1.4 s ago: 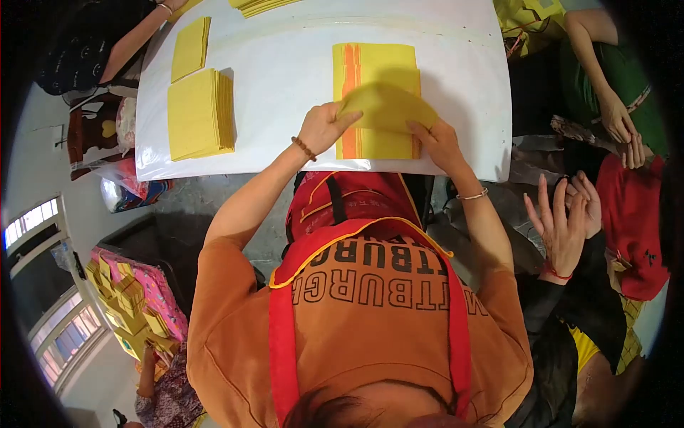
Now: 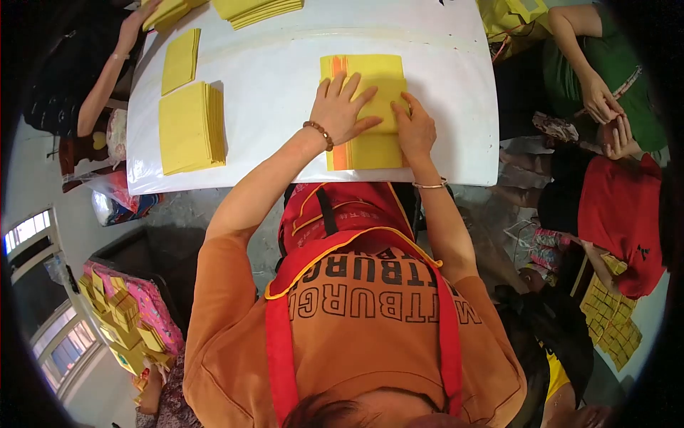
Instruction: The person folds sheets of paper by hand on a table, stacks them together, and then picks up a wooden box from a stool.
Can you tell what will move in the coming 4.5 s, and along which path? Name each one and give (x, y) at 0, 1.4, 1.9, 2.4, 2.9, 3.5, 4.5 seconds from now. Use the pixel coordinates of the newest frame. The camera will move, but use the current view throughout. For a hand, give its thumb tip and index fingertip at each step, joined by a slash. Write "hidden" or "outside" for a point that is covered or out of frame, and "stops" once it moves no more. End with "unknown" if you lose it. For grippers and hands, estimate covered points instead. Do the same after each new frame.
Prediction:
yellow paper sheet with silver foil and orange stripe: (374, 105) (367, 102) outside outside outside outside hidden
yellow paper sheet with silver foil and orange stripe: (366, 150) (366, 150) (366, 150) (366, 150) (366, 150) (366, 150) (366, 113)
left hand: (376, 121)/(375, 87) (360, 118)/(368, 96) outside (272, 8)/outside (271, 14)/outside (263, 9)/outside (355, 130)/(352, 134)
right hand: (395, 105)/(404, 96) (411, 79)/(401, 65) (419, 140)/(431, 120) (420, 140)/(427, 120) (416, 141)/(425, 123) (415, 141)/(426, 123) (415, 127)/(403, 119)

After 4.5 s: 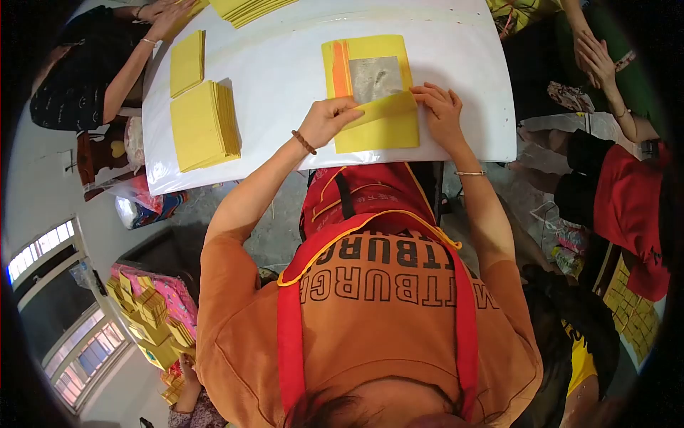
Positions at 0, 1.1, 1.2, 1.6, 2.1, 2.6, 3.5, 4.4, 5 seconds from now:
yellow paper sheet with silver foil and orange stripe: (372, 94) (376, 110) (377, 110) (379, 107) (373, 95) (370, 87) (375, 110) (376, 88) (375, 87)
left hand: (361, 112)/(360, 117) (354, 125)/(367, 111) (366, 138)/(373, 117) (366, 146)/(372, 116) (353, 124)/(358, 112) (351, 156)/(344, 90) (338, 144)/(356, 129) (345, 87)/(330, 82) (382, 96)/(380, 65)
right hand: (424, 105)/(411, 98) (408, 115)/(410, 97) (407, 111)/(411, 97) (414, 97)/(410, 92) (414, 109)/(425, 83) (401, 99)/(393, 89) (407, 136)/(401, 128) (405, 97)/(408, 79) (403, 95)/(405, 80)

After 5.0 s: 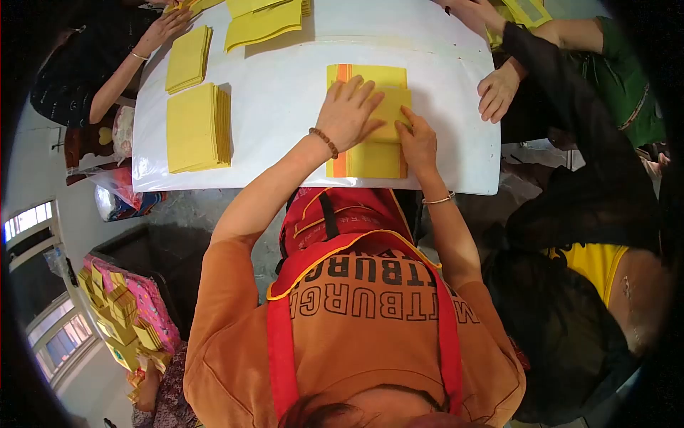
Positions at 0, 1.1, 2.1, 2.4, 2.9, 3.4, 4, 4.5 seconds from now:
yellow paper sheet with silver foil and orange stripe: hidden (260, 0) outside hidden hidden hidden hidden hidden
yellow paper sheet with silver foil and orange stripe: (372, 112) (365, 110) (267, 67) outside outside stops
left hand: (379, 124)/(382, 93) (359, 150)/(375, 108) (248, 100)/(260, 62) outside (263, 6)/outside (262, 1)/outside (254, 5)/outside outside
right hand: (398, 124)/(402, 109) (374, 118)/(383, 93) outside outside outside outside outside (277, 6)/outside

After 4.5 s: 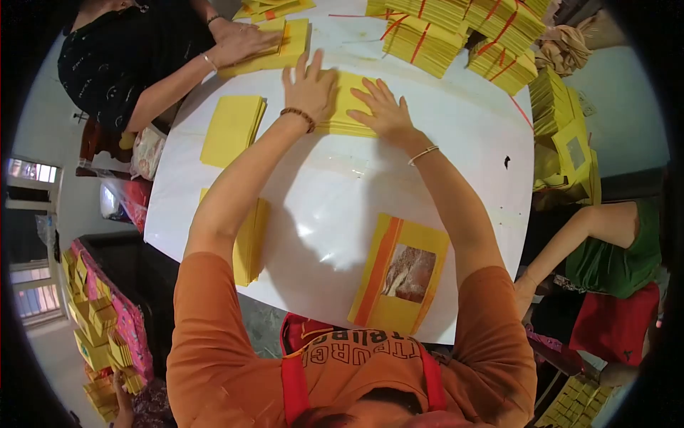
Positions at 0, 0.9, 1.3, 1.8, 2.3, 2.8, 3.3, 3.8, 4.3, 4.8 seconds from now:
yellow paper sheet with silver foil and orange stripe: (399, 274) (399, 274) (399, 274) (399, 274) (405, 273) (399, 281) (419, 263) (397, 284) (405, 272) (407, 262)
left hand: (334, 85)/(331, 65) (351, 92)/(354, 80) (340, 104)/(341, 98) (398, 208)/(401, 197) (363, 295)/(385, 279) (361, 299)/(385, 296) (398, 297)/(392, 260) (356, 305)/(372, 305) (372, 290)/(371, 284) (379, 258)/(371, 252)
right hand: (350, 117)/(356, 93) (363, 119)/(366, 89) (399, 115)/(406, 89) (449, 292)/(454, 273) (428, 286)/(427, 269) (434, 313)/(428, 302) (431, 282)/(429, 272) (418, 311)/(418, 309) (420, 304)/(425, 298) (430, 284)/(451, 272)

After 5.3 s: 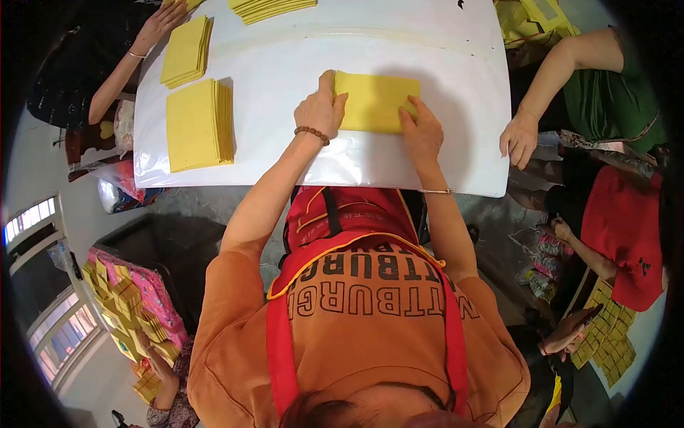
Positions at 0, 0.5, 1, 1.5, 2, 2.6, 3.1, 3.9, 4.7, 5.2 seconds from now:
yellow paper sheet with silver foil and orange stripe: (376, 103) (379, 102) (377, 100) (376, 105) outside outside outside outside hidden hidden
stack of folded yellow papers: (270, 9) (270, 9) (270, 9) (270, 9) (270, 9) outside outside outside (362, 63) (362, 60)
left hand: (343, 97)/(330, 76) (389, 114)/(392, 89) (365, 92)/(364, 69) (374, 136)/(378, 98) outside outside outside/(252, 1) outside (337, 103)/(314, 41) (326, 104)/(332, 82)
right hand: (403, 112)/(411, 99) (403, 111)/(413, 94) (368, 120)/(373, 90) (422, 89)/(425, 70) (438, 84)/(437, 76) outside outside outside (380, 94)/(395, 50) (379, 93)/(395, 59)

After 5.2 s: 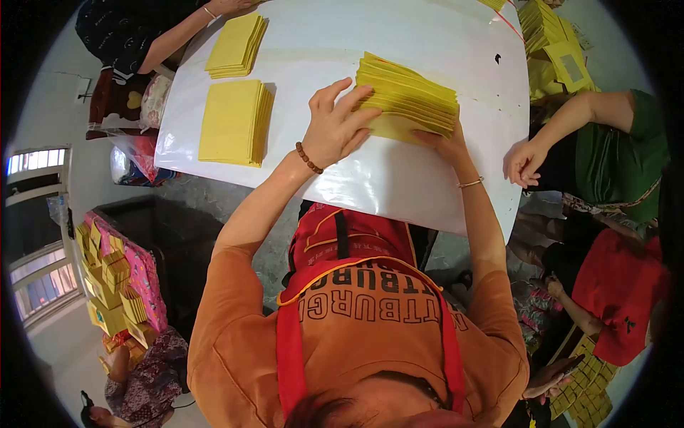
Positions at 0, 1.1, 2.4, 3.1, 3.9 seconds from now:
stack of folded yellow papers: (406, 98) (404, 124) (414, 144) (408, 146) (405, 147)
left hand: (367, 133)/(379, 114) (377, 98)/(350, 71) (388, 118)/(383, 90) (391, 114)/(375, 94) (399, 114)/(372, 95)
right hand: (413, 132)/(433, 103) (427, 132)/(421, 121) (436, 151)/(414, 140) (432, 148)/(411, 136) (430, 148)/(405, 134)

